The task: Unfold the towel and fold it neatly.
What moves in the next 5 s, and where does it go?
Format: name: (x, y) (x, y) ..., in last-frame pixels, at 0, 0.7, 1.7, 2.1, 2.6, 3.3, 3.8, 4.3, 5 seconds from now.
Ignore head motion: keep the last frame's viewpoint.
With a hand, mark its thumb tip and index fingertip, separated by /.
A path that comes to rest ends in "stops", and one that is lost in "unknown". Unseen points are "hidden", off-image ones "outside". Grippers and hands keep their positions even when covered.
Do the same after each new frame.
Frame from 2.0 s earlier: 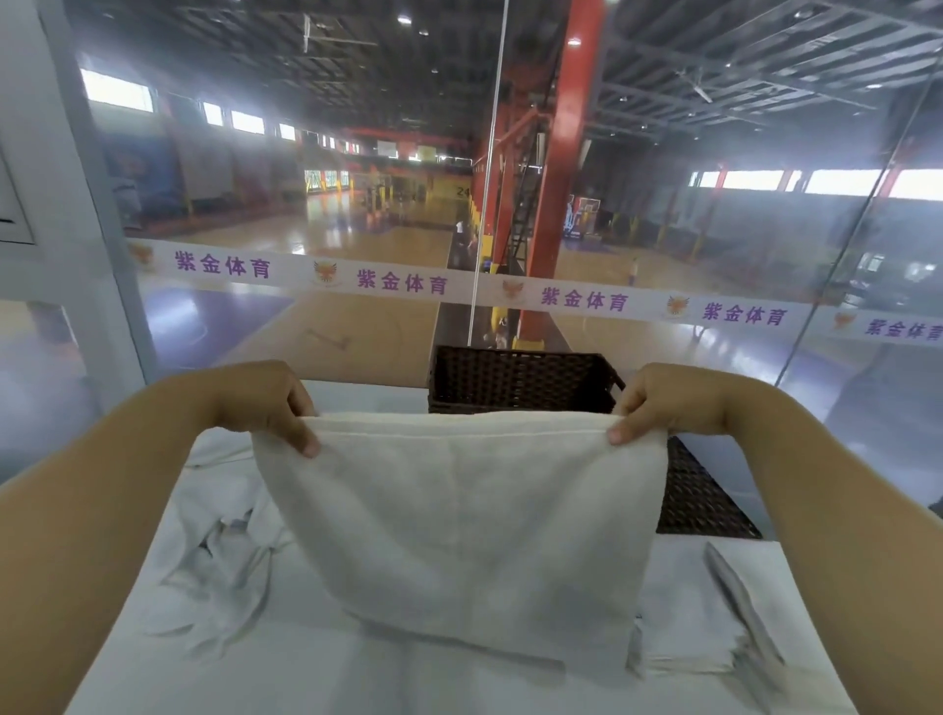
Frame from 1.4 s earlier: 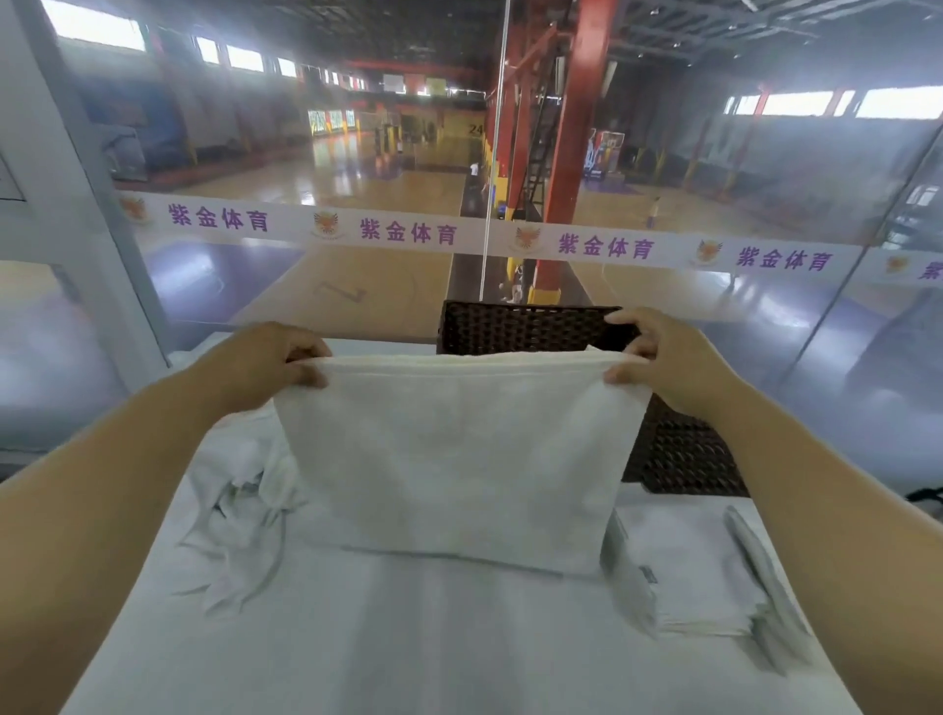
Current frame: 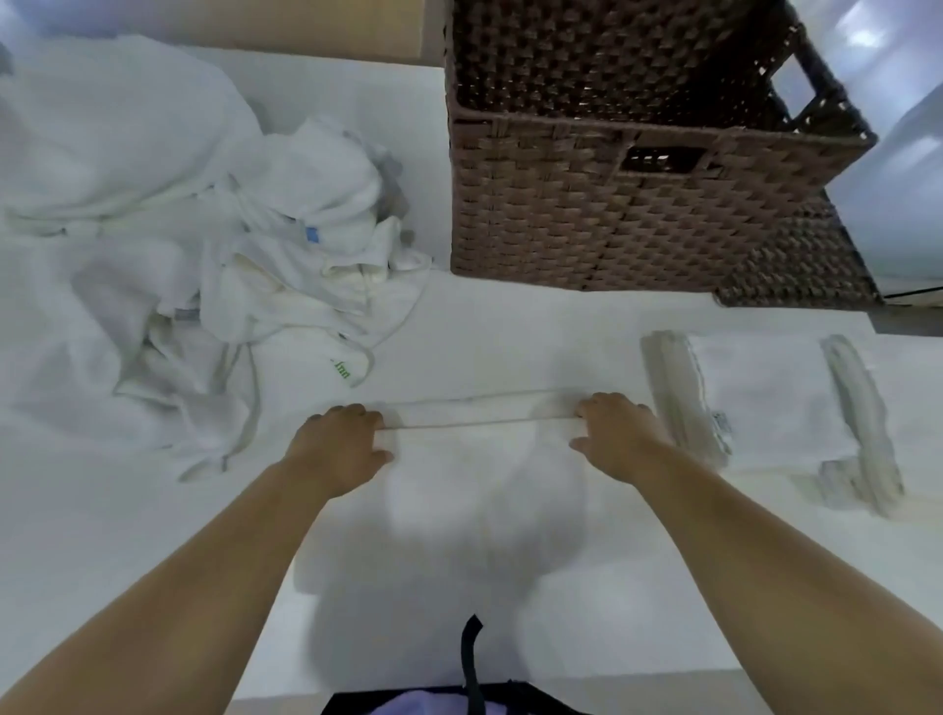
cream towel: (474, 494) (470, 479) (513, 470) (514, 484) (552, 490) (626, 539) (558, 545) (550, 538) (705, 415)
left hand: (390, 443)/(379, 417) (393, 405)/(379, 404) (467, 436)/(438, 449) (473, 449)/(452, 455) (495, 438)/(497, 410) (553, 506)/(540, 483) (508, 481)/(471, 435) (515, 558)/(477, 519) (618, 425)/(634, 384)
right hand: (573, 429)/(581, 408) (565, 384)/(572, 378) (565, 444)/(593, 400) (566, 488)/(582, 497) (627, 468)/(655, 433) (695, 523)/(728, 500) (643, 510)/(675, 468) (600, 565)/(630, 542) (743, 434)/(756, 377)

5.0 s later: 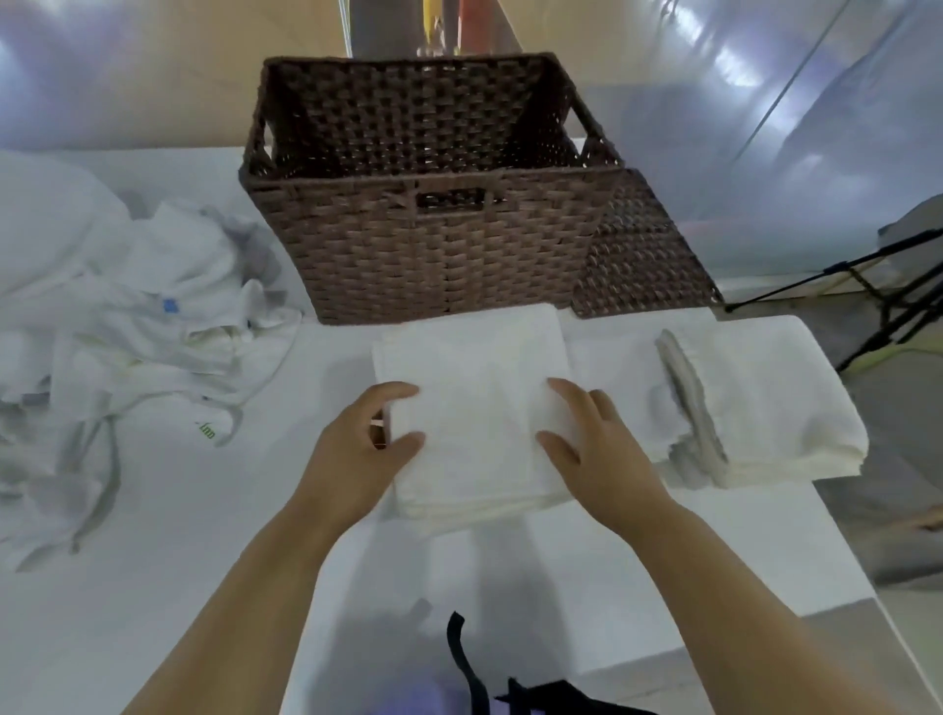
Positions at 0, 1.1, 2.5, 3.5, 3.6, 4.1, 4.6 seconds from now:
cream towel: (474, 413) (766, 396) hidden hidden (761, 365) stops
white towel with green lettering: (169, 369) (169, 369) (169, 369) (308, 441) (324, 447) (361, 472) (337, 463)
left hand: (422, 437)/(422, 396) (713, 373)/(701, 358) (96, 444)/(60, 397) (193, 457)/(206, 430) (241, 485)/(229, 444) (251, 481)/(254, 494) (156, 424)/(171, 451)
right hand: (540, 427)/(548, 374) (836, 358)/(836, 323) (221, 397)/(222, 348) (349, 487)/(335, 469) (364, 500)/(353, 476) (421, 495)/(427, 467) (460, 440)/(458, 420)

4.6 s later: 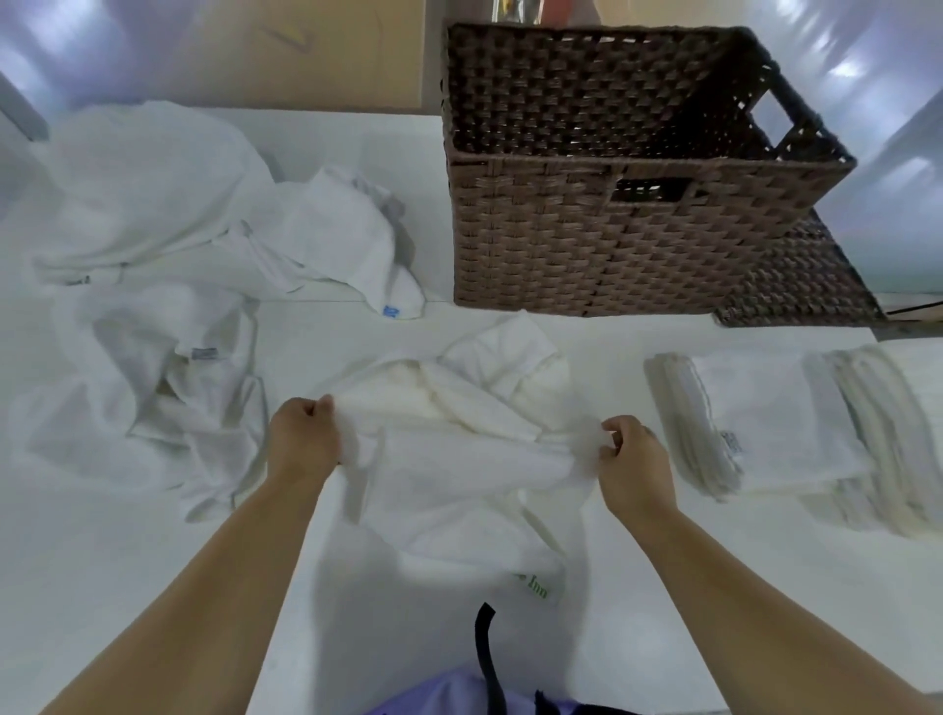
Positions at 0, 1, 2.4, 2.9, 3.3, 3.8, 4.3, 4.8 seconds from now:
white towel with green lettering: (464, 450) (498, 424) (504, 317) (506, 394) (499, 478) (513, 496) (575, 485) (514, 596)
left hand: (321, 393)/(333, 422) (349, 395)/(369, 387) (200, 168)/(212, 184) (205, 365)/(224, 342) (114, 562)/(117, 470) (170, 664)/(111, 553) outside (224, 621)/(233, 602)
right hand: (616, 446)/(609, 424) (626, 355)/(613, 363) (811, 190)/(795, 141) (841, 348)/(798, 332) (887, 570)/(785, 486) outside outside (820, 546)/(833, 563)

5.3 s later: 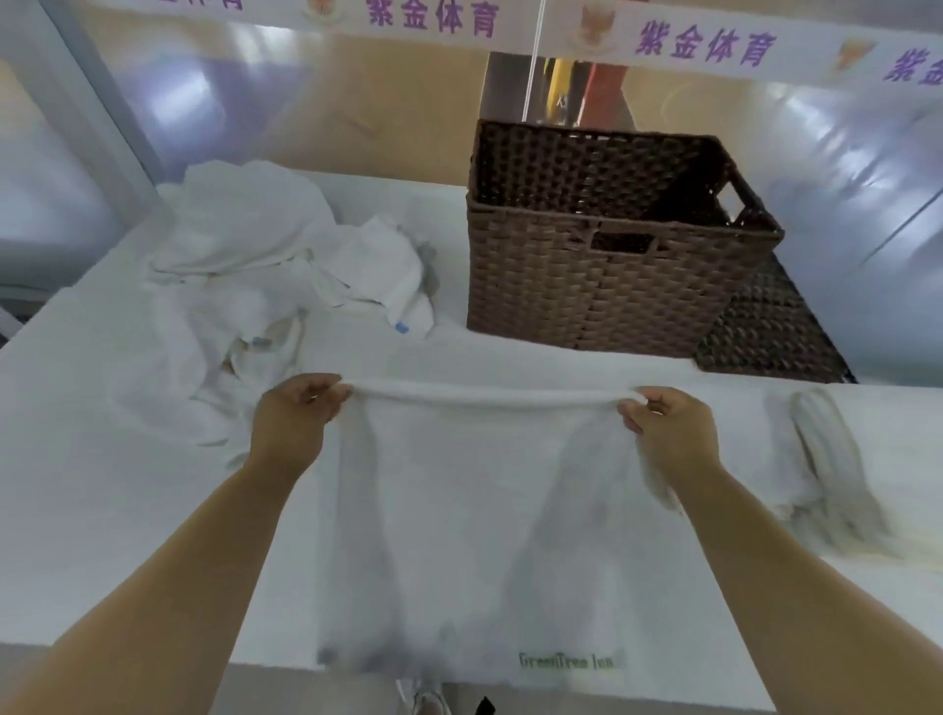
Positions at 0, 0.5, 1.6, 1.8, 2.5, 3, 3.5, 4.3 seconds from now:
white towel with green lettering: (479, 531) (481, 471) (495, 456) (498, 464) (503, 449) (505, 418) (498, 450) (494, 454)
left hand: (347, 385)/(341, 376) (412, 454)/(408, 428) (418, 595)/(412, 556) (425, 560)/(410, 564) (406, 441)/(427, 438) (403, 446)/(428, 448) (440, 533)/(429, 516) (456, 501)/(415, 511)
right hand: (618, 402)/(620, 396) (557, 479)/(571, 447) (543, 563)/(549, 524) (565, 608)/(573, 573) (611, 450)/(583, 435) (617, 441)/(598, 451) (574, 524)/(569, 506) (585, 530)/(576, 521)

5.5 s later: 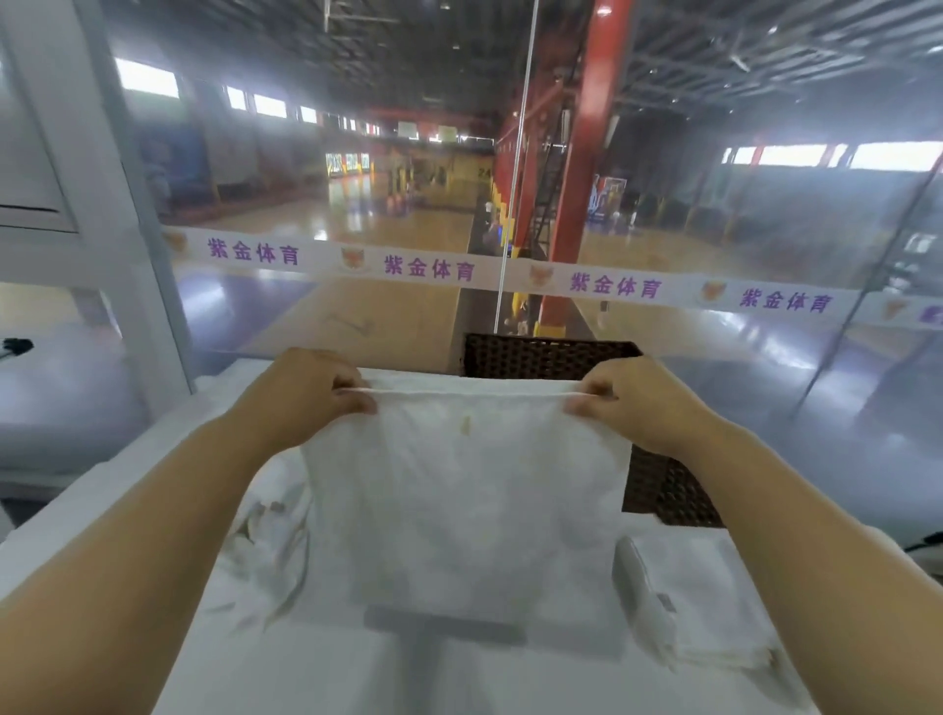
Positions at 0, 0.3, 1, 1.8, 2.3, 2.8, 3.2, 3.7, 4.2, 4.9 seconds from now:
white towel with green lettering: (471, 504) (437, 554) (457, 525) outside outside outside outside outside outside (471, 694)
left hand: (378, 399)/(368, 402) (335, 469)/(324, 464) (363, 432)/(360, 433) outside (373, 688)/(373, 696) (378, 666)/(373, 679) (412, 684)/(420, 655) (410, 680)/(411, 686) (445, 663)/(421, 657) (436, 642)/(435, 602)
right hand: (558, 404)/(573, 415) (560, 501)/(560, 500) (590, 435)/(575, 428) outside outside (539, 691)/(553, 694) (532, 690)/(534, 658) (507, 669)/(479, 628) (529, 703)/(556, 675) (525, 674)/(534, 632)

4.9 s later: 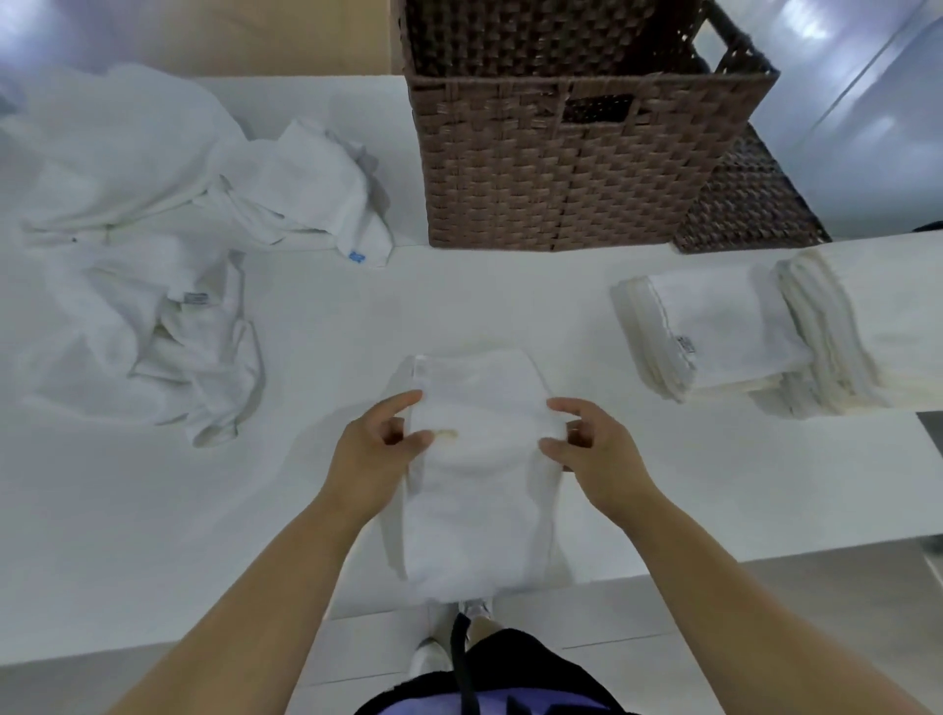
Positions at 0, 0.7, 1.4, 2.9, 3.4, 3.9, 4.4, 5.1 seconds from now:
white towel with green lettering: (479, 464) (507, 470) (497, 478) (675, 346) (693, 335) stops
white towel with grey label: (150, 339) (150, 339) (150, 339) (150, 339) (150, 339) (150, 339) (150, 339) (225, 388)
left hand: (433, 433)/(424, 391) (445, 401)/(438, 393) (461, 484)/(438, 479) (715, 326)/(709, 300) (607, 317)/(592, 310) (383, 403)/(371, 395) (178, 387)/(151, 373) (191, 453)/(181, 435)
right hand: (538, 446)/(546, 404) (565, 406)/(575, 398) (542, 492)/(569, 471) (804, 323)/(789, 309) (698, 292)/(692, 270) (497, 338)/(488, 316) (339, 367)/(346, 347) (275, 397)/(283, 348)

